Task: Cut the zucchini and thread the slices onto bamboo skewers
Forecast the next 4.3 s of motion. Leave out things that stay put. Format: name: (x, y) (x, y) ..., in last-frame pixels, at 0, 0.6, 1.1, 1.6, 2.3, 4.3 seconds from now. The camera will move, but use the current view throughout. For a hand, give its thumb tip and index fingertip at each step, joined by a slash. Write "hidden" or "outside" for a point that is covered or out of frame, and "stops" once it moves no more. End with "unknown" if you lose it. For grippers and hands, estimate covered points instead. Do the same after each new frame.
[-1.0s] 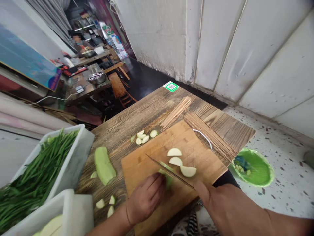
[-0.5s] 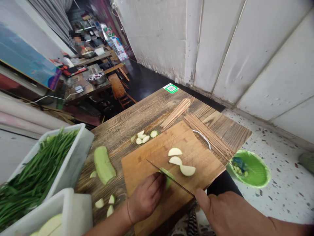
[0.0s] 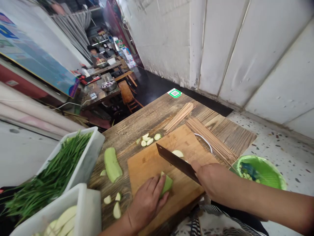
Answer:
kitchen cleaver: (173, 175) (174, 171) (192, 153) (206, 147) (202, 151) (177, 167)
halved zucchini: (165, 185) (171, 174) (168, 181) (164, 188) (164, 188) (170, 181)
bunch of zucchini slices: (178, 153) (178, 153) (178, 153) (193, 152) (178, 154) (181, 153)
left hand: (165, 192)/(166, 176) (172, 182)/(174, 176) (183, 178)/(188, 167) (188, 157)/(189, 150) (165, 163)/(171, 153) (165, 186)/(173, 179)

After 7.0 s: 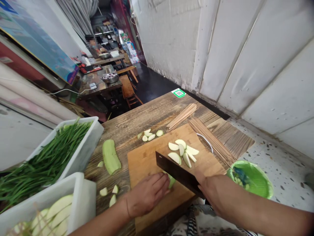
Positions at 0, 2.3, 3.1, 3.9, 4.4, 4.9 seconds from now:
kitchen cleaver: (178, 172) (174, 176) (174, 170) (169, 174) (170, 177) (171, 179)
left hand: (165, 194)/(170, 183) (160, 197)/(170, 184) stops
right hand: (213, 193)/(198, 182) (222, 202)/(209, 201) (212, 191)/(195, 181) (211, 192)/(198, 186) (216, 199)/(200, 192) (205, 202)/(192, 191)

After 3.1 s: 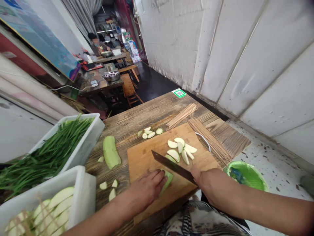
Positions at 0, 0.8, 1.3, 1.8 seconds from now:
kitchen cleaver: (173, 166) (168, 170) (168, 172) (169, 174)
right hand: (208, 186)/(192, 177) (207, 187)/(195, 181) (211, 193)/(196, 186) (201, 197)/(189, 186)

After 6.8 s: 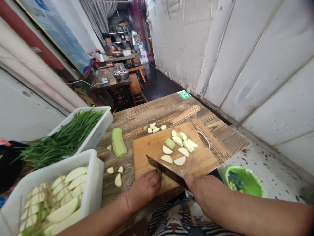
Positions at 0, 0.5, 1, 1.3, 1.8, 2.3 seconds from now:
kitchen cleaver: (167, 171) (170, 156) (175, 127) (176, 133) (184, 132) (192, 139)
bunch of zucchini slices: (179, 146) (179, 146) (179, 146) (179, 146) (183, 145) (187, 147)
left hand: (158, 184)/(162, 178) (162, 168)/(166, 164) (164, 153)/(165, 148) (191, 189)/(199, 181) (179, 155)/(183, 154) (177, 148)/(184, 137)
right hand: (201, 193)/(189, 184) (190, 164)/(187, 162) (195, 137)/(194, 135) (203, 141)/(199, 140) (213, 138)/(209, 138) (208, 141)/(206, 141)

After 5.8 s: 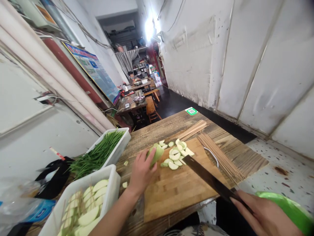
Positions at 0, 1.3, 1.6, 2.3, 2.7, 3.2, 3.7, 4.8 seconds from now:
kitchen cleaver: (207, 177) (183, 171) (183, 173) (181, 174) (180, 174) (179, 173) (179, 178) (179, 181)
halved zucchini: (155, 153) (162, 209) (162, 210) (161, 211) stops
left hand: (155, 159)/(157, 146) (174, 189)/(178, 181) (174, 188)/(178, 181) (175, 187)/(178, 181) (176, 187)/(178, 181) (175, 187)/(177, 183) (175, 187)/(176, 184) (170, 196)/(174, 190)
right hand: (236, 203)/(235, 207) (218, 193)/(210, 189) (219, 195)/(210, 191) unknown

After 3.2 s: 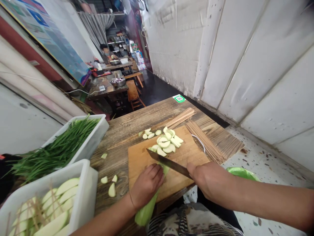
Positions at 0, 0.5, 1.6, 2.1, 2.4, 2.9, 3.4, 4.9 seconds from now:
kitchen cleaver: (168, 163) (168, 167) (168, 169) (166, 170) (166, 171) (165, 171) (170, 164) (172, 157)
halved zucchini: (149, 204) (149, 204) (150, 204) (150, 204) (150, 205) (150, 205) (156, 185) (152, 184)
left hand: (163, 176)/(166, 172) (163, 176)/(164, 173) (158, 186)/(163, 179) (159, 185)/(163, 179) (159, 184)/(162, 179) (159, 185)/(162, 180) (156, 197)/(161, 179) (148, 159)/(150, 157)
right hand: (205, 182)/(193, 177) (203, 185)/(191, 177) (202, 186)/(190, 180) (203, 189)/(192, 185) (201, 189)/(189, 183) (201, 191)/(190, 186) (191, 171)/(190, 171) (199, 171)/(198, 171)

